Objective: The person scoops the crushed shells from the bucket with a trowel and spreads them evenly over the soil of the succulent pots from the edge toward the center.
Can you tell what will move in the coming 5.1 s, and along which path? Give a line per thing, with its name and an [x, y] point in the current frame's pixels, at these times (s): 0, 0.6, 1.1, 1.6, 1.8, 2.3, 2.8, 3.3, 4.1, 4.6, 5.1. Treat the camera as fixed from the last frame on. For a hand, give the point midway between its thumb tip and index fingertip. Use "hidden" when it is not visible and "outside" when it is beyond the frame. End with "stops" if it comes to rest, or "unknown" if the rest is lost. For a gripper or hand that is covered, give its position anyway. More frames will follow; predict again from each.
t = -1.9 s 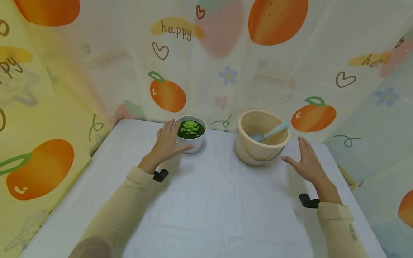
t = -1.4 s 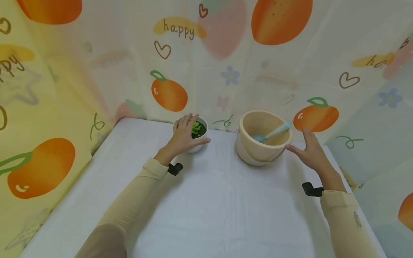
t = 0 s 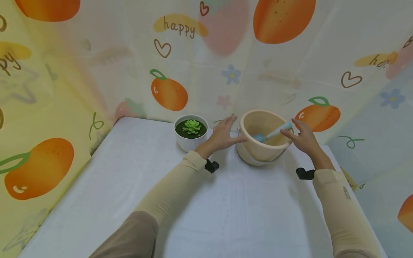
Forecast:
light blue trowel: [272, 134] [272, 134] [269, 131] [265, 129] [269, 126] [269, 129] [262, 127] [261, 127] [263, 128] [263, 128] [269, 125]
right hand: [282, 124] [282, 125] [276, 121] [265, 122] [268, 120] [267, 122] [260, 118] [258, 118] [261, 118] [263, 118] [275, 113]

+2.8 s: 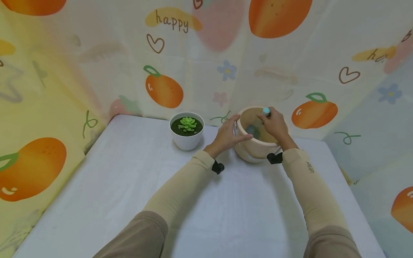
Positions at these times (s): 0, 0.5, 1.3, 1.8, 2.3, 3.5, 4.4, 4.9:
light blue trowel: [259, 124] [257, 124] [259, 125] [260, 125] [265, 122] [279, 120] stops
scoop of crushed shells: hidden hidden hidden hidden [250, 131] [259, 123] stops
right hand: [256, 115] [255, 115] [258, 115] [259, 115] [272, 110] [294, 110] stops

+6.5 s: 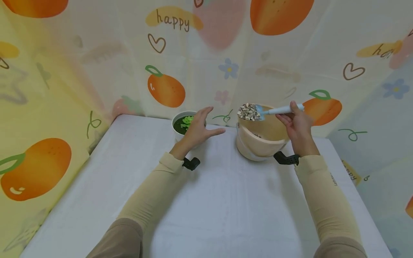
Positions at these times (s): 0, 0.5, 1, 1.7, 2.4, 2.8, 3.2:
light blue trowel: [270, 112] [260, 110] [248, 109] [235, 109] [220, 110] [214, 111] [208, 114]
scoop of crushed shells: [248, 112] [239, 110] [227, 111] [215, 109] [201, 111] [195, 113] [189, 118]
right hand: [287, 102] [277, 101] [264, 101] [250, 99] [235, 100] [228, 101] [221, 103]

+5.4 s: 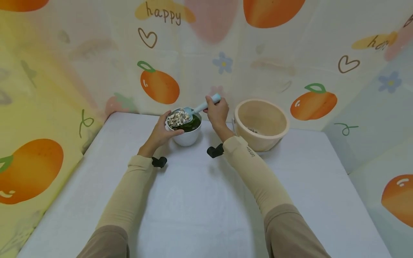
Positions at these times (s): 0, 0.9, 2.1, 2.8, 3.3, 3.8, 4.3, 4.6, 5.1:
right hand: [205, 98] [204, 98] [202, 96] [199, 99] [197, 98] [196, 100] [195, 100] [194, 100] [191, 101]

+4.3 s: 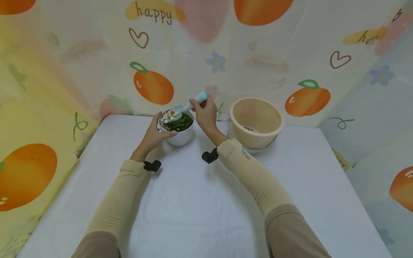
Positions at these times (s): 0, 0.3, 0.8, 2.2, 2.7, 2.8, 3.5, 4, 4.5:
scoop of crushed shells: [168, 117] [168, 118] [167, 118] [166, 118] [164, 120] stops

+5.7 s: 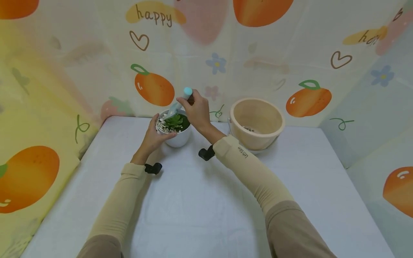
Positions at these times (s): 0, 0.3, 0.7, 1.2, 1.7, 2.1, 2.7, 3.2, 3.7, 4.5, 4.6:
light blue trowel: [177, 105] [176, 104] [176, 105] [177, 107] [181, 112] [187, 107] [201, 103] [217, 95] [234, 91] [266, 91] [268, 92]
right hand: [177, 98] [175, 96] [177, 99] [176, 100] [184, 102] [195, 96] [209, 90] [225, 84] [242, 79] [274, 79] [275, 80]

